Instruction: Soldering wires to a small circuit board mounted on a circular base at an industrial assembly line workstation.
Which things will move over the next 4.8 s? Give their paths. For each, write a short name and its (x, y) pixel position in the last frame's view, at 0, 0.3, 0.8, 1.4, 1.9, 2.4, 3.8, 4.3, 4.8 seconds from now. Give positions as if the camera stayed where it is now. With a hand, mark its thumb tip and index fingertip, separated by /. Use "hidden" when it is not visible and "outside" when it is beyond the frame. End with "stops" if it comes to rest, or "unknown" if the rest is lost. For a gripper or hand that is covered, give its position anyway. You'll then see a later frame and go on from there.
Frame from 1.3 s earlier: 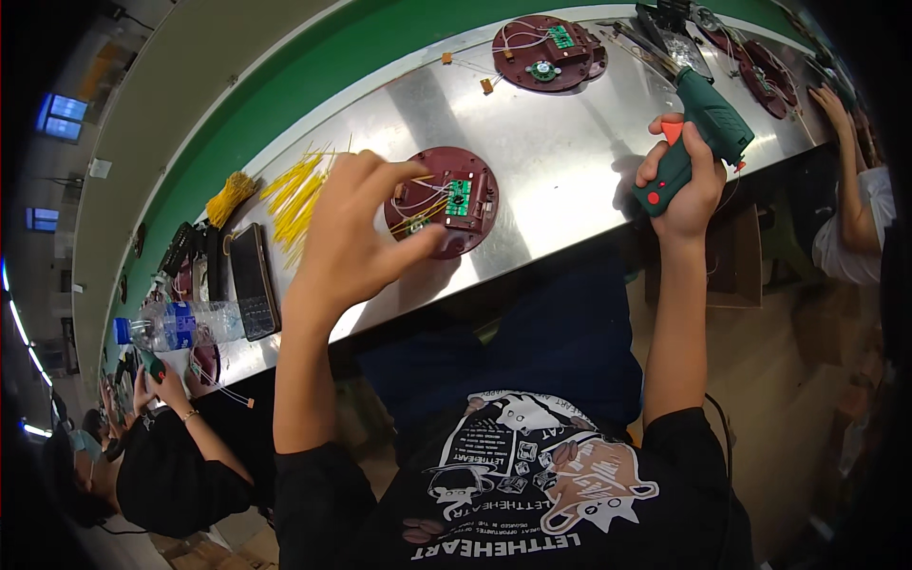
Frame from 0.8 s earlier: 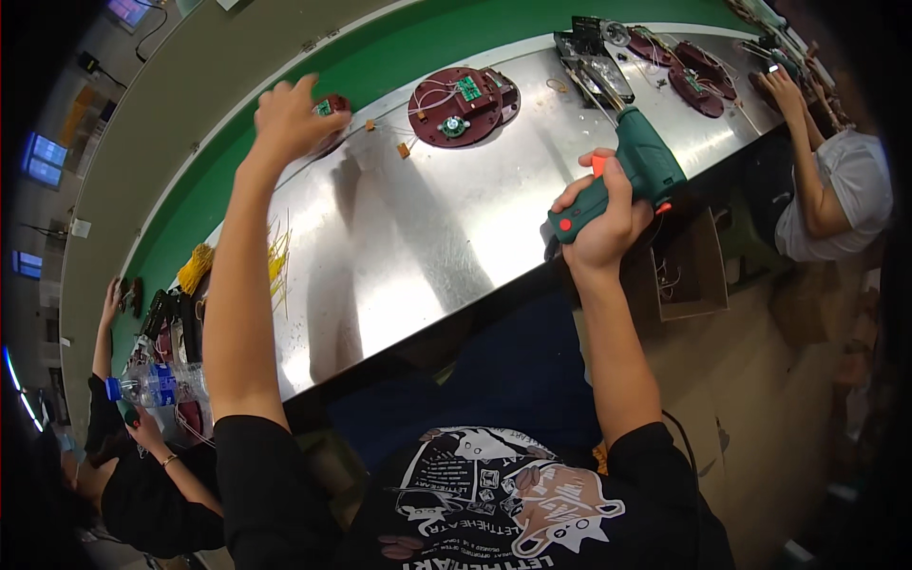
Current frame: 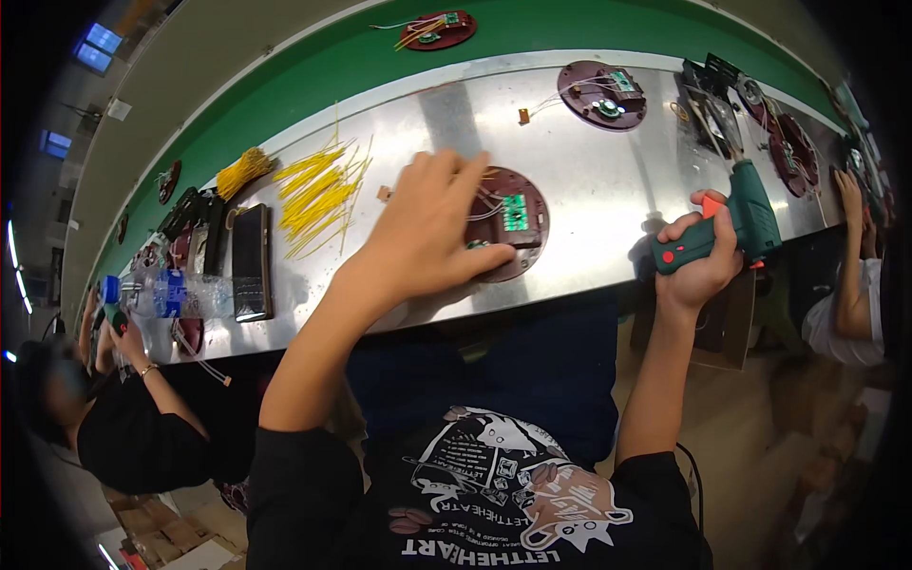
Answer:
green soldering gun: (747, 214) (715, 221) (657, 311) (660, 298) (681, 283) (695, 248) (668, 298) stops
left hand: (503, 242)/(487, 176) (472, 245)/(474, 213) (479, 236)/(482, 225) stops
right hand: (726, 211)/(707, 191) (698, 241)/(678, 207) (628, 342)/(629, 289) (630, 336)/(625, 287) (648, 321)/(643, 262) (668, 272)/(662, 221) (638, 334)/(634, 285) (637, 332)/(635, 273) (638, 336)/(636, 275)

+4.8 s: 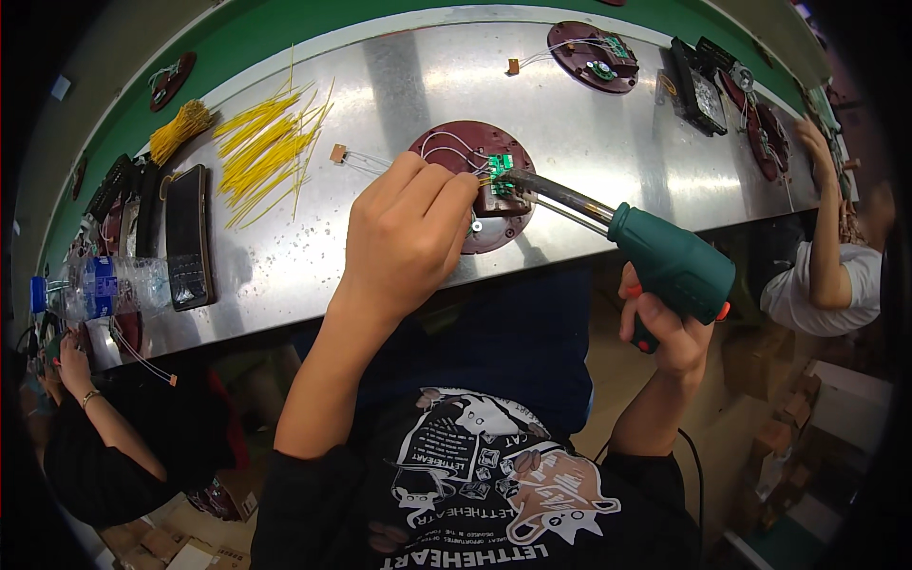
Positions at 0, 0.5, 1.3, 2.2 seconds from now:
green soldering gun: (670, 264) (720, 226) (719, 162) (718, 161)
right hand: (639, 308)/(632, 244) (696, 247)/(678, 201) (705, 161)/(678, 149) (703, 160)/(677, 149)

